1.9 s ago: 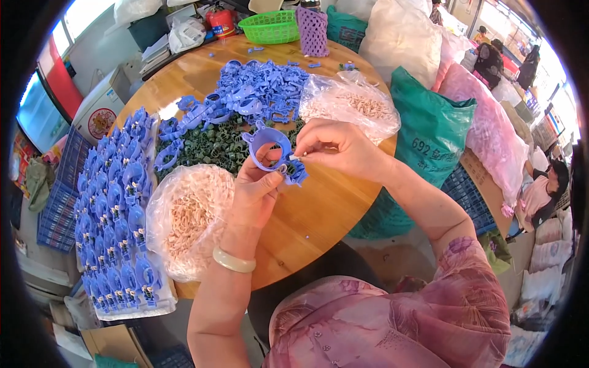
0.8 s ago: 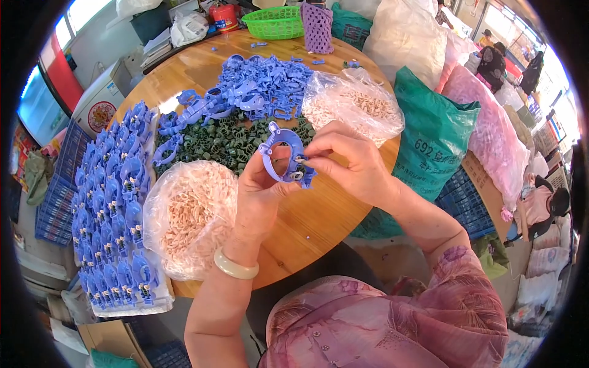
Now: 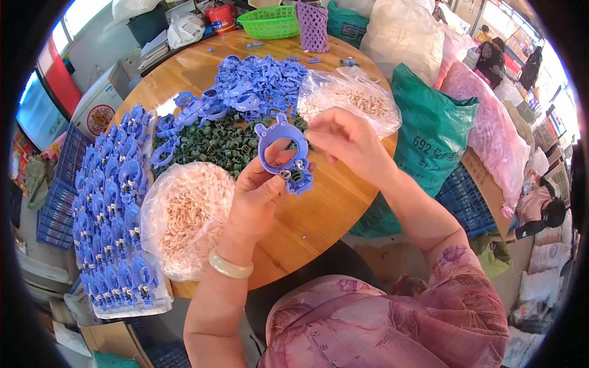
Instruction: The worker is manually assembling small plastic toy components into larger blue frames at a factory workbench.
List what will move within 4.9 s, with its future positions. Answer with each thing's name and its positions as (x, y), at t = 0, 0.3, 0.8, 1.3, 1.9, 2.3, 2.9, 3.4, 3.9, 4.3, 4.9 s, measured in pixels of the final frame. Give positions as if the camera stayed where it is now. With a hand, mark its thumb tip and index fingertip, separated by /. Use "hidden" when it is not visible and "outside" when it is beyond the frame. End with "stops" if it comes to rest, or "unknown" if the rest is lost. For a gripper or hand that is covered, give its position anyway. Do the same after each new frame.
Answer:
blue ring-shaped toy frame: (286, 155) (294, 159) (296, 142) (299, 134) (290, 139) (292, 139) (296, 160) (261, 153) (262, 151) (267, 155) (273, 163)
small blue plastic clip: hidden hidden hidden hidden hidden hidden hidden hidden (267, 118) (272, 139) (266, 146)
left hand: (283, 177)/(288, 142) (280, 168)/(280, 144) (297, 188)/(311, 162) (294, 177)/(310, 150) (288, 182)/(300, 158) (284, 179)/(295, 155) (278, 179)/(287, 153) (243, 166)/(242, 149) (236, 162)/(241, 148) (246, 161)/(248, 147) (247, 162)/(255, 151)
right hand: (309, 142)/(306, 134) (314, 136)/(302, 136) (307, 134)/(300, 139) (307, 128)/(300, 135) (301, 134)/(295, 140) (300, 134)/(298, 140) (298, 142)/(296, 155) (283, 118)/(283, 113) (276, 119)/(266, 115) (282, 144)/(272, 135) unknown

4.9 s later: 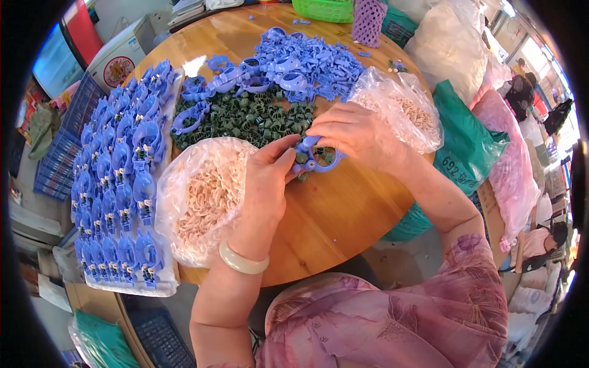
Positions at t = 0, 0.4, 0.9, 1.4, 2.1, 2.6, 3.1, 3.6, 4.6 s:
blue ring-shaped toy frame: (318, 155) (320, 157) (320, 162) (322, 164) (314, 150) (306, 143) (308, 141) stops
left hand: (291, 149)/(299, 138) (293, 149)/(301, 140) (296, 151)/(304, 143) (298, 151)/(304, 143) (286, 148)/(293, 137) (276, 143)/(281, 130) (278, 141)/(283, 128) (277, 139)/(283, 126) (282, 139)/(285, 126)

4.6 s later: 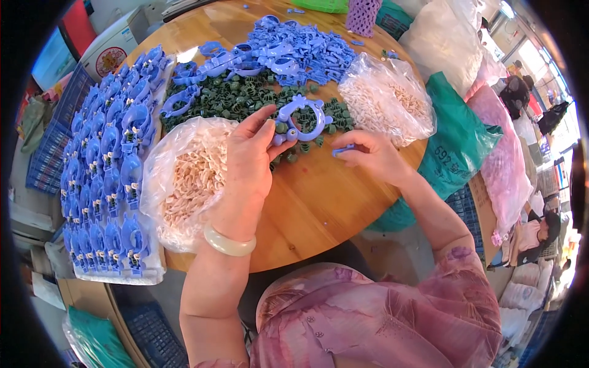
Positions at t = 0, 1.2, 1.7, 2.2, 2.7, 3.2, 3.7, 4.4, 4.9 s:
blue ring-shaped toy frame: (300, 121) (295, 120) (295, 123) (296, 126) (295, 131) (298, 139) (301, 138) (313, 132) (317, 125)
small blue plastic clip: (343, 150) (307, 129) (304, 132) (301, 137) (303, 137) (300, 145) (302, 147) hidden hidden
left hand: (272, 119)/(276, 107) (274, 121)/(276, 111) (274, 121)/(276, 110) (275, 124)/(278, 113) (276, 123)/(279, 112) (278, 126)/(280, 114) (280, 128)/(279, 113) (288, 122)/(291, 100) (298, 136)/(293, 112)
right hand: (342, 155)/(336, 148) (308, 136)/(304, 121) (312, 138)/(303, 124) (312, 143)/(302, 130) (312, 143)/(303, 131) (310, 151)/(300, 142) (307, 155)/(306, 144) (333, 120)/(320, 117) (345, 135)/(340, 126)

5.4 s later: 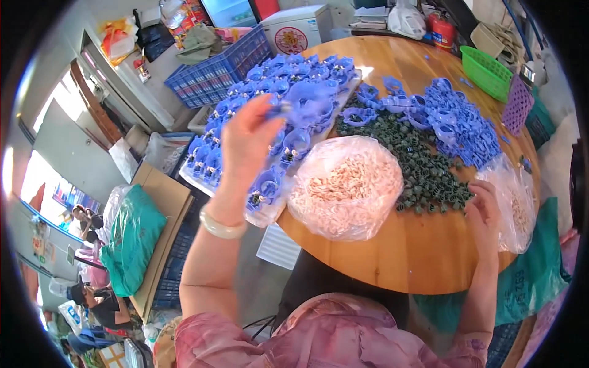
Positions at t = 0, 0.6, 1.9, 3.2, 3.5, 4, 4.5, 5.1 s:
blue ring-shaped toy frame: (304, 104) (201, 127) hidden hidden hidden hidden hidden hidden
left hand: (278, 122)/(269, 100) (199, 133)/(186, 131) (243, 123)/(238, 114) (307, 96)/(310, 85) (459, 251)/(478, 237) (457, 278)/(482, 264) (450, 259)/(477, 240) (435, 255)/(467, 227)
right hand: (468, 207)/(469, 190) (466, 204)/(465, 192) (460, 207)/(459, 200) (486, 174)/(468, 177) (487, 167)/(468, 168) (490, 148)/(475, 143) (473, 127)/(456, 121) (456, 116)/(437, 113)

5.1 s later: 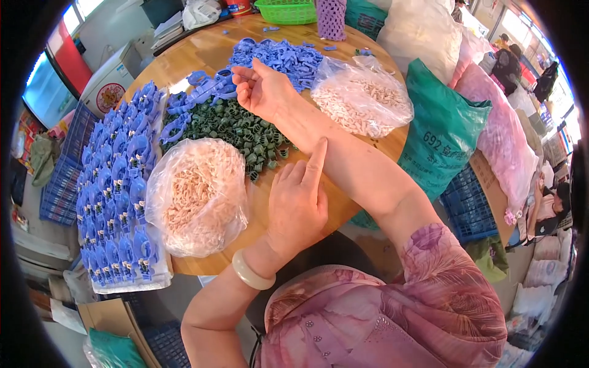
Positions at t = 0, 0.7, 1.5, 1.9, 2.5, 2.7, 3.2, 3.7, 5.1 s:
blue ring-shaped toy frame: hidden hidden hidden (260, 80) (277, 103) (281, 132) (245, 119) (249, 121) (258, 124)
small dark green plastic piece: hidden hidden hidden hidden hidden hidden hidden (302, 152) (270, 136)
left hand: (317, 188)/(322, 142) (304, 184)/(318, 143) (311, 202)/(308, 200) (324, 173)/(311, 177) (255, 140)/(251, 125) (254, 137)/(264, 128) (233, 127)/(248, 116) (236, 129)/(250, 118) (258, 143)/(260, 118)
right hand: (257, 60)/(235, 71) (248, 58)/(228, 72) (254, 62)/(236, 72) (268, 77)/(265, 70) (281, 91)/(270, 85) (274, 115)/(263, 119) (293, 118)/(288, 110) (305, 148)/(302, 146) (282, 140)/(282, 134)

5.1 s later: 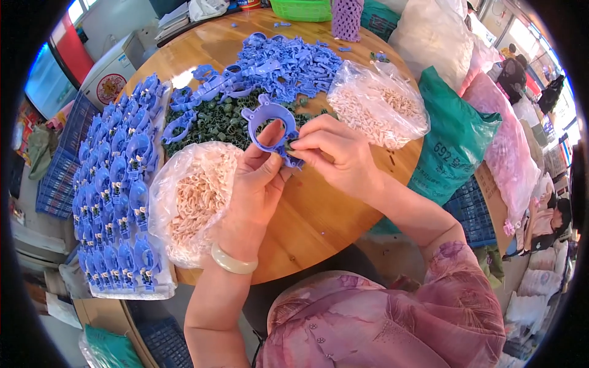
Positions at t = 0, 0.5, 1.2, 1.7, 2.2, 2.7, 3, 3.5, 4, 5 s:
blue ring-shaped toy frame: (275, 132) (273, 131) (275, 131) (276, 133) (277, 131) (281, 130) (283, 128) (278, 116) (293, 123) (273, 131)
left hand: (275, 153)/(276, 124) (275, 156)/(276, 124) (277, 157)/(275, 124) (277, 158)/(278, 127) (278, 158)/(277, 125) (269, 147)/(284, 129) (279, 153)/(286, 130) (272, 148)/(285, 134) (279, 147)/(291, 136) (275, 149)/(277, 134)
right hand: (302, 152)/(303, 145) (302, 164)/(298, 156) (301, 164)/(304, 158) (305, 166)/(303, 160) (301, 169)/(301, 159) (298, 177)/(296, 158) (300, 171)/(297, 156) (255, 176)/(244, 171) (219, 188)/(215, 185) (292, 192)/(290, 190)

